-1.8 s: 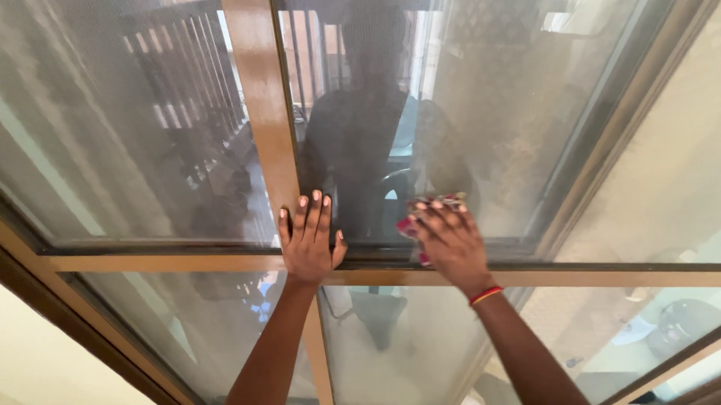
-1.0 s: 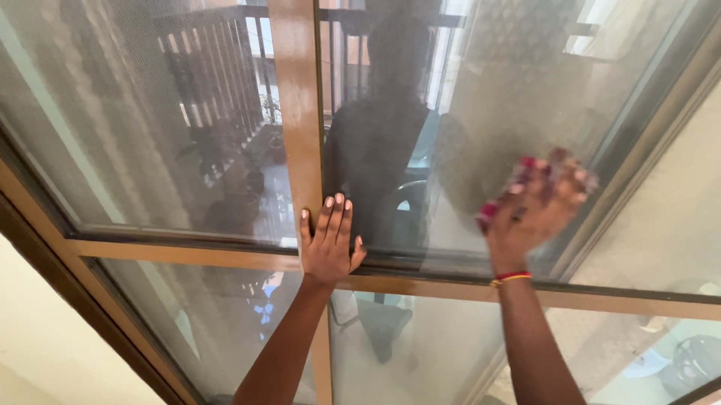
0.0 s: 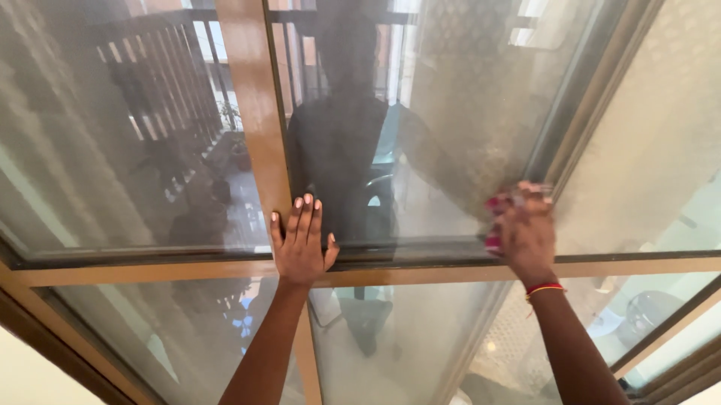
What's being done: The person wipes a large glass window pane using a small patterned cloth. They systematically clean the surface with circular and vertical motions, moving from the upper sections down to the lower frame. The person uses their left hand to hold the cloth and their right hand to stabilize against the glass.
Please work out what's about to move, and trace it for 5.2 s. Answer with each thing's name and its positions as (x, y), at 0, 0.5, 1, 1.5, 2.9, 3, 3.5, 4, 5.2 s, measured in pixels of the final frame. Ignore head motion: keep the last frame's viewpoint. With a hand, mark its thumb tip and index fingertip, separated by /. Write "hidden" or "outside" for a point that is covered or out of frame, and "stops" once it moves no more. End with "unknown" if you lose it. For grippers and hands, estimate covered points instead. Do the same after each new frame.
small magenta patterned cloth: (515, 216) (502, 178) (348, 190) (497, 111) (467, 25) (439, 39) (355, 180) (336, 75) (324, 174)
right hand: (502, 217)/(499, 202) (489, 173)/(501, 147) (346, 217)/(328, 201) (473, 116)/(476, 86) (462, 14)/outside (419, 50)/(412, 14) (345, 203)/(319, 194) (327, 100)/(299, 91) (307, 206)/(295, 201)

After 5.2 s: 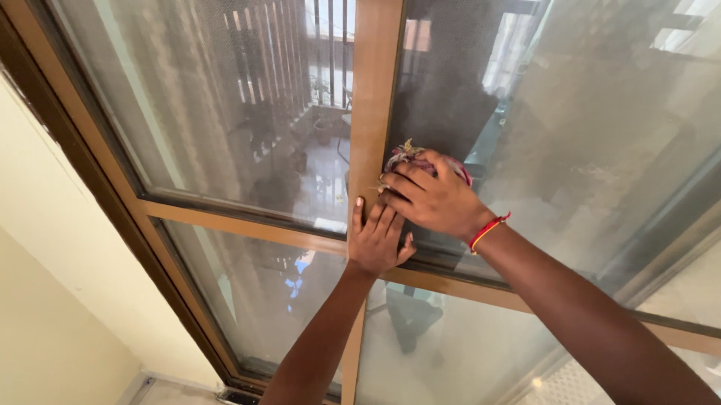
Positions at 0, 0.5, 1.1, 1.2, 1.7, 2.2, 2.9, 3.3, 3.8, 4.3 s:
small magenta patterned cloth: (424, 170) (432, 75) (413, 141) (419, 97) (396, 163) (445, 45) (421, 174) (475, 52) (432, 143) (447, 165)
right hand: (399, 198)/(388, 190) (403, 101)/(387, 86) (388, 167)/(374, 158) (387, 127)/(372, 116) (385, 196)/(377, 184) (416, 68)/(397, 59) (405, 206)/(392, 192) (437, 85)/(420, 60) (403, 162)/(395, 156) (422, 191)/(407, 181)

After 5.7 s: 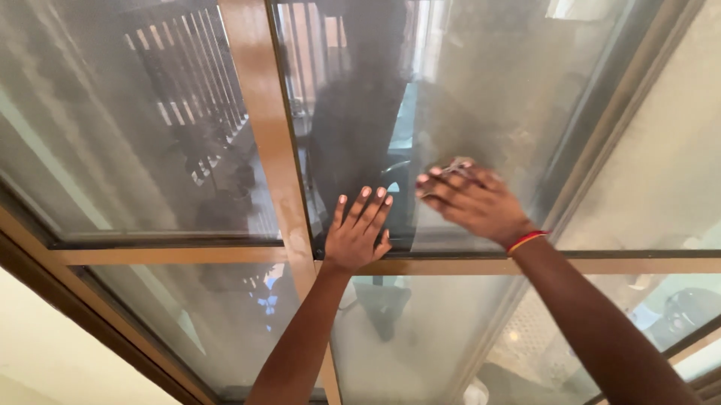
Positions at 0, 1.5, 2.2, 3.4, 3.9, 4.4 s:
small magenta patterned cloth: (457, 182) (455, 226) (439, 232) (462, 236) (460, 229) (430, 227)
right hand: (444, 203)/(420, 190) (443, 221)/(469, 201) (425, 232)/(432, 211) (444, 229)/(467, 208) (453, 213)/(484, 197) (413, 226)/(430, 204)

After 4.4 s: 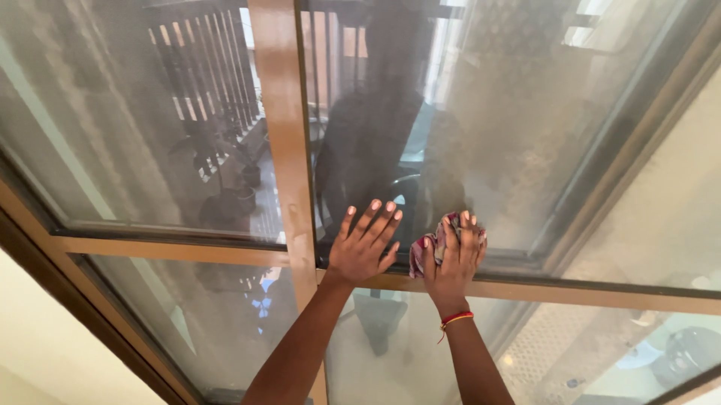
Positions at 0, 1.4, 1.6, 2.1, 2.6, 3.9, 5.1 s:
small magenta patterned cloth: (446, 243) (421, 247) (445, 241) (515, 251) (448, 253) (451, 256) (576, 268)
left hand: (396, 241)/(398, 211) (395, 247)/(396, 214) (387, 243)/(394, 211) (386, 241)/(390, 210) (387, 241)/(392, 210) (422, 274)/(416, 242) (416, 265)/(402, 238)
right hand: (429, 241)/(448, 220) (403, 249)/(404, 230) (433, 242)/(436, 220) (517, 241)/(544, 230) (434, 255)/(438, 234) (429, 268)/(427, 249) (552, 273)/(554, 261)

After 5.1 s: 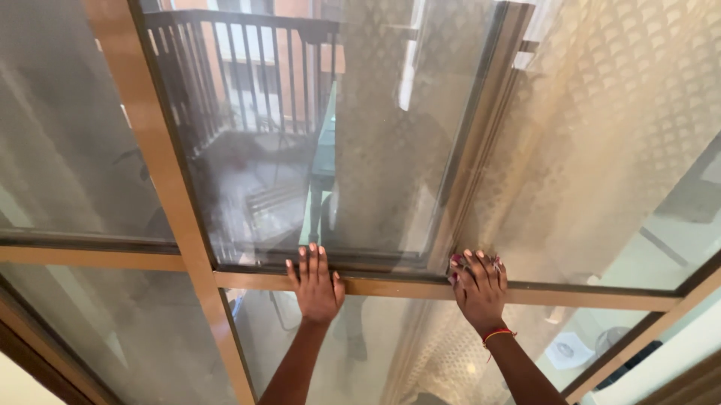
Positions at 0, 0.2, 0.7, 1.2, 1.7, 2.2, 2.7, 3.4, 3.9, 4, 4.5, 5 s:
small magenta patterned cloth: (473, 268) (474, 266) (471, 266) (497, 273) (540, 263) (585, 252) (672, 163) (536, 237) (623, 109) (617, 117) (531, 229) (542, 210)
left hand: (335, 272)/(320, 247) (369, 274)/(361, 243) (427, 278)/(445, 253) (425, 282)/(443, 258) (433, 276)/(440, 248) (505, 269)/(498, 235) (503, 268)/(492, 236) (500, 271)/(492, 241) (497, 270)/(492, 242) (497, 271)/(494, 241) (482, 265)/(482, 236) (481, 266)/(480, 238)
right hand: (455, 274)/(454, 262) (456, 272)/(454, 260) (453, 273)/(451, 260) (475, 280)/(473, 268) (520, 274)/(519, 261) (571, 266)/(568, 253) (657, 165)/(683, 133) (522, 244)/(515, 226) (613, 106)/(631, 68) (605, 114)/(618, 81) (510, 234)/(508, 211) (523, 210)/(515, 190)

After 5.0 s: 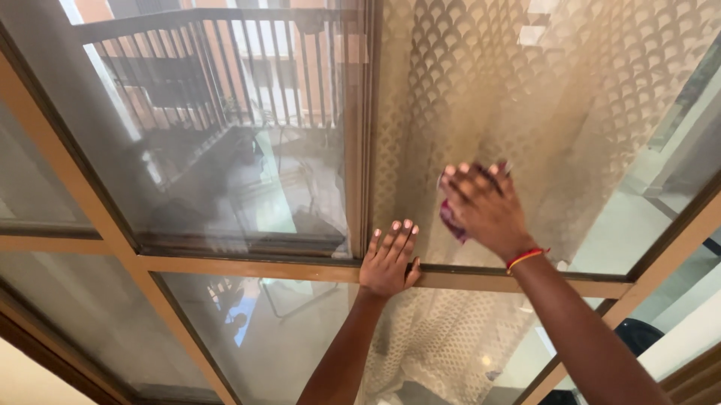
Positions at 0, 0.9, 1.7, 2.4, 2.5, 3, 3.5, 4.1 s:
small magenta patterned cloth: (471, 200) (440, 199) (476, 65) (408, 150) (392, 177) (379, 178) (399, 48) (387, 173)
right hand: (453, 200)/(442, 177) (415, 216)/(406, 192) (443, 74)/(440, 37) (382, 162)/(369, 140) (369, 196)/(358, 178) (362, 207)/(340, 187) (386, 55)/(365, 36) (367, 196)/(350, 178)

